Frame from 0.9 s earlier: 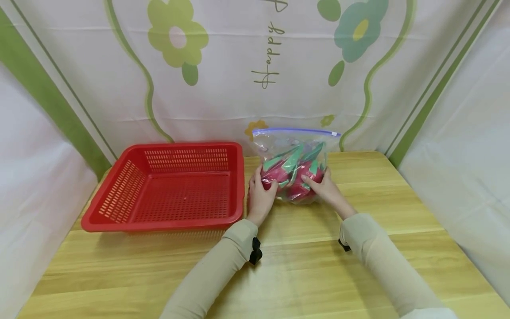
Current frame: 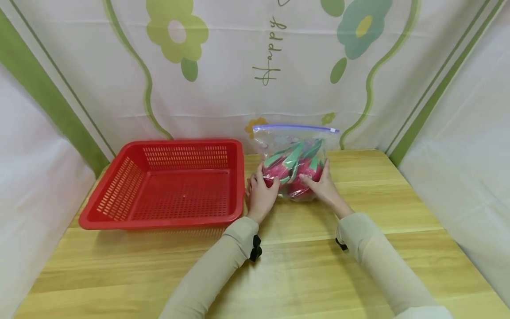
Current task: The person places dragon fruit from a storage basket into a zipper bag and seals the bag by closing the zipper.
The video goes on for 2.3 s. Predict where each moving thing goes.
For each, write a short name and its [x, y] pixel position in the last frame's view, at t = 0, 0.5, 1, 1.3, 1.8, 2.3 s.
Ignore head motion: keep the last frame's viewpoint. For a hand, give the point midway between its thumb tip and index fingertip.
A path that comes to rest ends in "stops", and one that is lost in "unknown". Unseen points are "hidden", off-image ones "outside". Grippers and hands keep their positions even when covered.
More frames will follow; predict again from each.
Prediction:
left hand: [271, 169] [270, 167] [268, 168] [272, 168] [282, 172] unknown
right hand: [318, 166] [316, 161] [317, 158] [320, 155] [332, 153] unknown

